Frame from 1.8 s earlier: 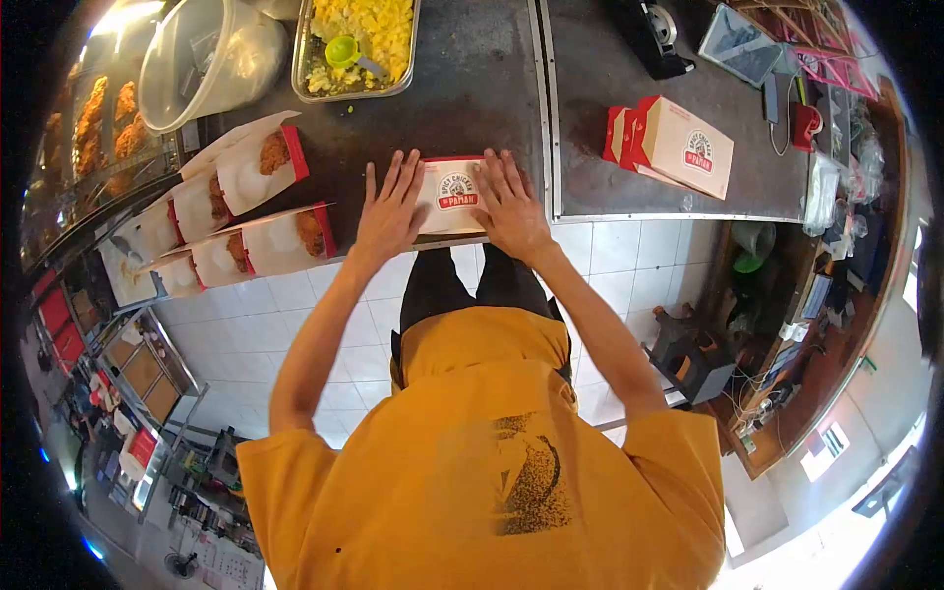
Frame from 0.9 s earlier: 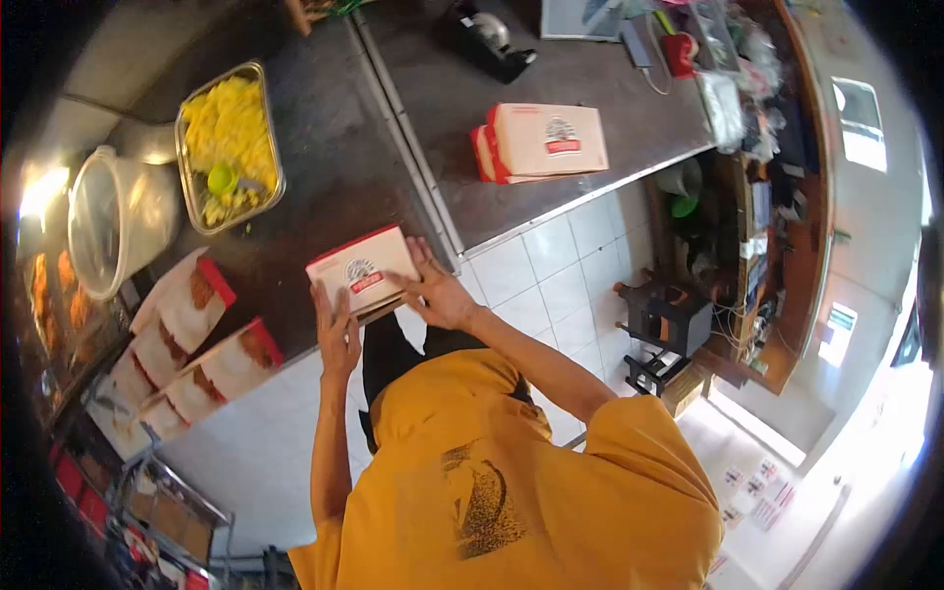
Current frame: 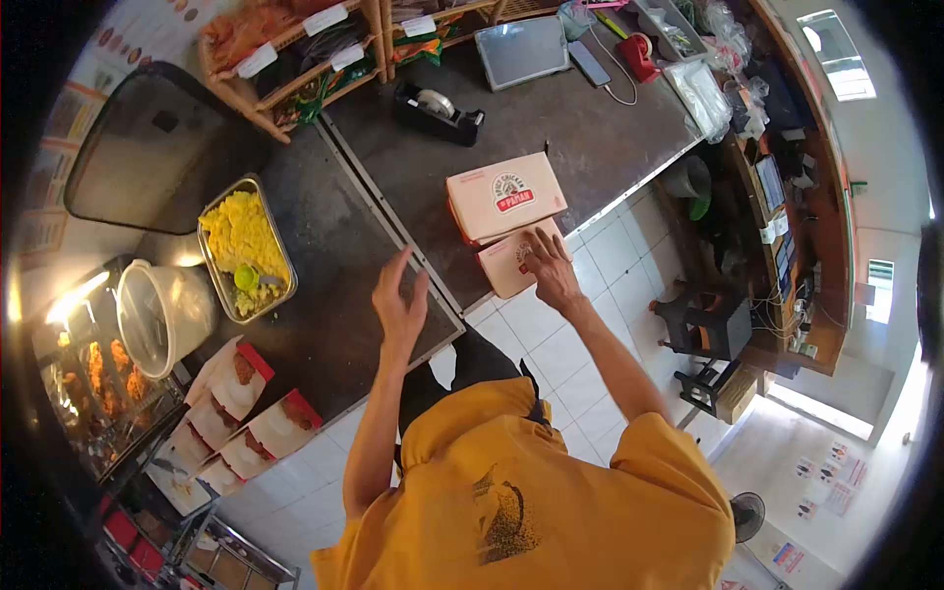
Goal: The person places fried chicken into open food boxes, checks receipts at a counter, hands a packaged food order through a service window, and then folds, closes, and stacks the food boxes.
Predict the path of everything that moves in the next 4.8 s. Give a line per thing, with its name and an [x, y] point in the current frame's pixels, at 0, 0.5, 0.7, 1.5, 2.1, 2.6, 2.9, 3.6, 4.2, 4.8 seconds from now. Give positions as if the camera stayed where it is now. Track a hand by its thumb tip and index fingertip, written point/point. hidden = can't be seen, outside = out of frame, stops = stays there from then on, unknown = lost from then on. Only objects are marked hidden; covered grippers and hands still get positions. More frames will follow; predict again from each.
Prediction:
cream and red fried chicken box: [519, 258] [530, 253] [526, 235] [501, 240] stops
cream and red fried chicken box: [285, 425] [285, 425] [285, 425] [270, 436] [316, 393] [325, 395] [328, 391] [330, 389] [322, 396] [328, 387]
left hand: [424, 273]/[410, 248] [513, 176]/[503, 181] [517, 163]/[511, 177] [297, 463]/[298, 457] [311, 406]/[300, 399] [311, 410]/[305, 405] [312, 404]/[309, 400] [312, 396]/[317, 392] [336, 420]/[302, 380] [337, 409]/[323, 395]
right hand: [539, 276]/[528, 259] [529, 271]/[547, 269] [516, 251]/[534, 243] [307, 420]/[308, 399] [363, 352]/[365, 332] [381, 356]/[367, 347] [379, 361]/[369, 348] [362, 360]/[371, 356] [362, 391]/[327, 363] [370, 388]/[354, 375]

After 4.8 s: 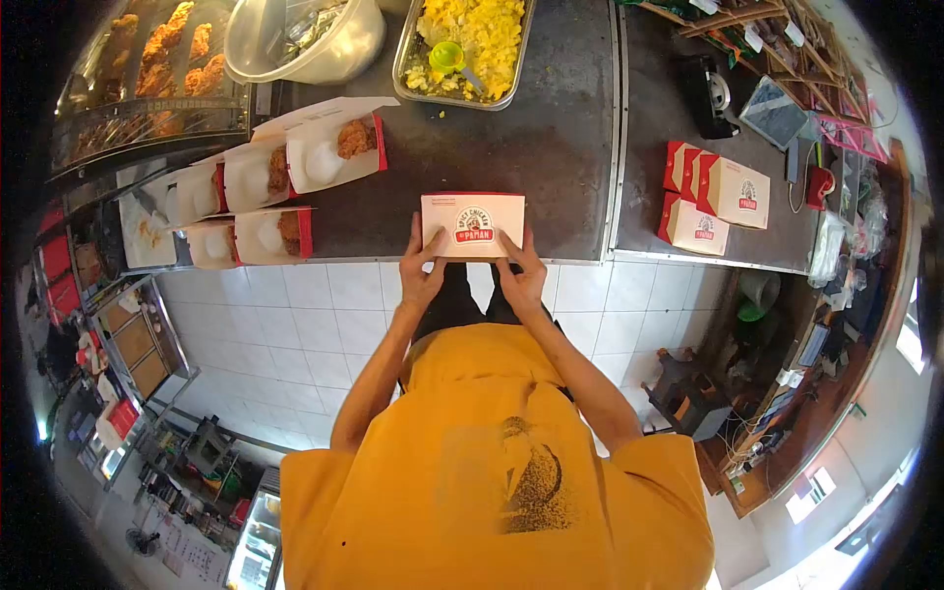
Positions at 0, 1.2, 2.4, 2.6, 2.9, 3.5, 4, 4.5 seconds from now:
cream and red fried chicken box: [472, 226] [670, 274] [710, 238] stops
cream and red fried chicken box: [336, 149] [336, 149] [418, 186] [456, 196] [454, 192] [456, 202] stops
left hand: [445, 253]/[447, 229] [435, 274]/[430, 249] [369, 209]/[366, 197] [404, 206]/[394, 188] [379, 167]/[376, 147] [406, 202]/[403, 192] [414, 190]/[411, 184] [428, 227]/[427, 165]
right hand: [502, 255]/[500, 232] [664, 293]/[670, 276] [465, 202]/[471, 200] [504, 216]/[517, 209] [542, 197]/[542, 169] [515, 229]/[518, 210] [495, 206]/[507, 215] [471, 234]/[475, 182]

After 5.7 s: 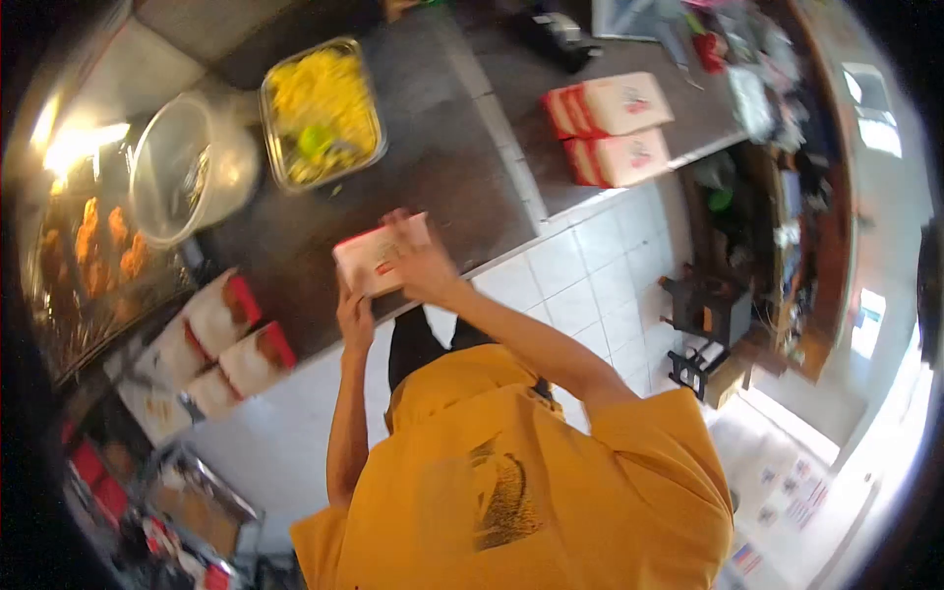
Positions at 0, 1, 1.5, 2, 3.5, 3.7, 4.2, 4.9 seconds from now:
cream and red fried chicken box: [383, 255] [657, 159] [647, 152] [639, 154] stops
cream and red fried chicken box: [257, 358] [257, 358] [257, 358] [257, 358] [354, 293] [355, 291] [356, 287] [348, 293]
left hand: [363, 295]/[361, 272] [644, 180]/[629, 157] [617, 171]/[595, 145] [288, 377]/[289, 371] [316, 316]/[311, 310] [325, 318]/[315, 307] [315, 306]/[319, 303] [324, 301]/[299, 283]
right hand: [405, 280]/[392, 250] [669, 185]/[665, 169] [656, 179]/[671, 159] [313, 352]/[315, 328] [401, 272]/[396, 253] [405, 273]/[396, 259] [395, 258]/[399, 261] [364, 274]/[362, 243]

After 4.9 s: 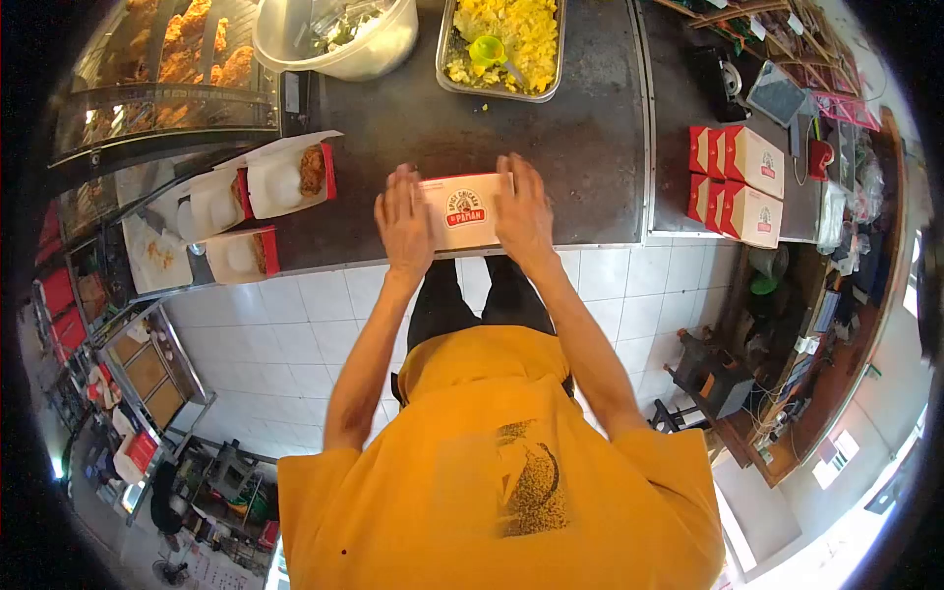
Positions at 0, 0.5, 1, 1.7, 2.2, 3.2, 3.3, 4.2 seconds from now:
cream and red fried chicken box: [463, 211] [461, 213] [469, 210] [473, 203] [786, 163] [775, 172] stops
cream and red fried chicken box: [291, 176] [291, 176] [291, 176] [291, 176] [291, 176] [290, 177] [307, 178] [455, 213]
left hand: [433, 207]/[412, 177] [432, 245]/[433, 179] [442, 239]/[442, 215] [434, 238]/[439, 218] [404, 273]/[403, 248] [314, 273]/[313, 262] [311, 262]/[306, 252] [383, 207]/[378, 198]
right hand: [491, 199]/[502, 169] [498, 244]/[475, 193] [509, 237]/[503, 215] [470, 230]/[463, 202] [775, 197]/[783, 180] [328, 182]/[338, 163] [351, 180]/[357, 163] [535, 204]/[533, 193]

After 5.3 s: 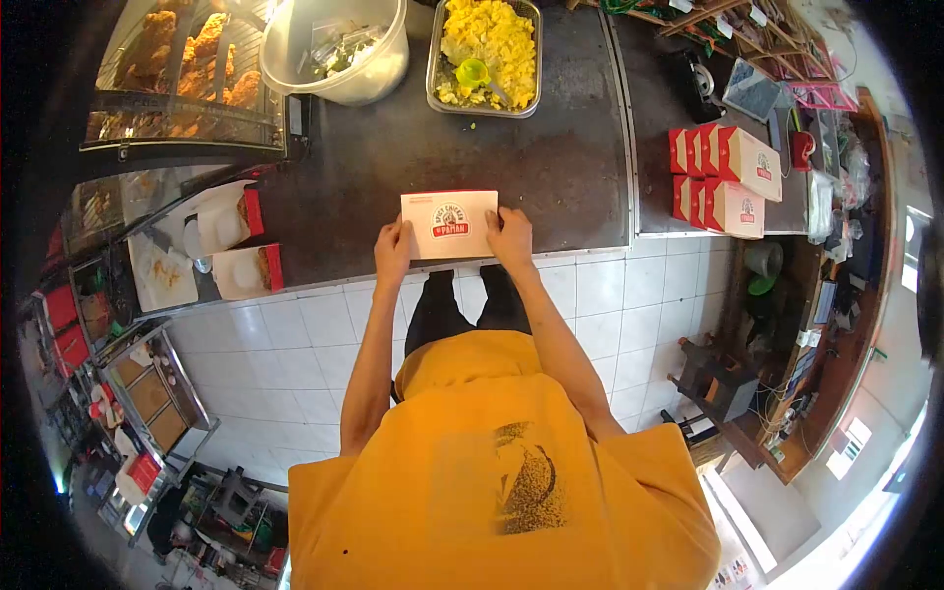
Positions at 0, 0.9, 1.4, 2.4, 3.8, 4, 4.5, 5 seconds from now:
cream and red fried chicken box: [450, 224] [448, 225] [447, 231] [458, 223] [744, 236] [759, 226] [756, 213] [756, 213]
left hand: [408, 222]/[404, 222] [418, 261]/[422, 195] [425, 253]/[427, 220] [434, 260]/[424, 226] [410, 267]/[396, 239] [424, 264]/[411, 236] [340, 319]/[329, 309] [228, 296]/[217, 295]
right hand: [488, 213]/[495, 218] [478, 255]/[462, 202] [473, 260]/[460, 229] [502, 250]/[497, 229] [749, 261]/[755, 236] [768, 252]/[772, 228] [594, 254]/[603, 233] [262, 285]/[277, 257]

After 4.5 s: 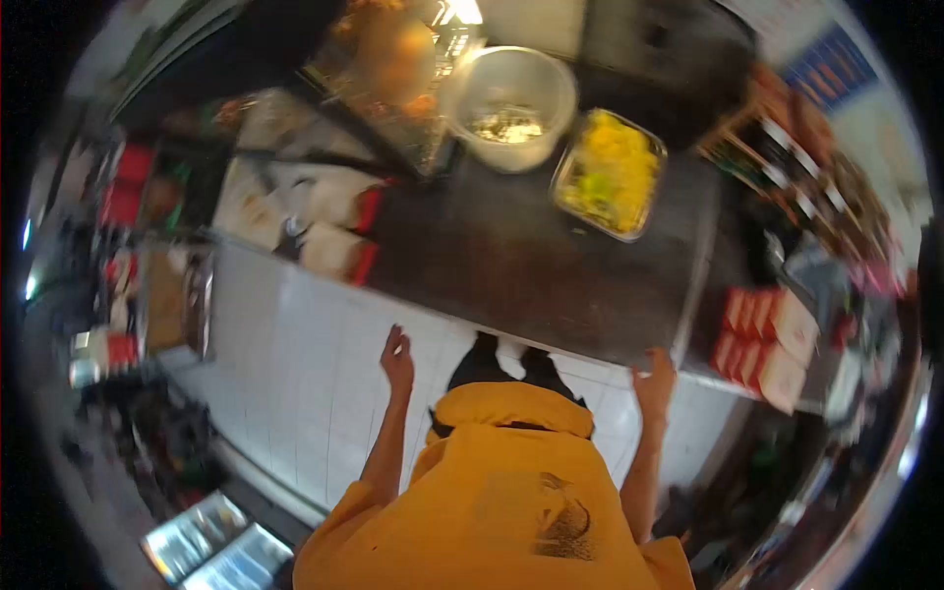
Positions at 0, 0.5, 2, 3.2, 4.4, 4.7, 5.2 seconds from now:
cream and red fried chicken box: [338, 254] [335, 257] [520, 300] [517, 300] [524, 300] stops
left hand: [401, 339]/[395, 326] [307, 267]/[298, 260] [477, 293]/[476, 286] [482, 278]/[482, 276] [494, 319]/[505, 289] [489, 319]/[498, 302] [490, 322]/[498, 300]
right hand: [636, 372]/[649, 358] [347, 276]/[369, 260] [559, 319]/[567, 307] [552, 303]/[557, 299] [539, 328]/[541, 305] [547, 332]/[548, 317] [549, 346]/[550, 324]

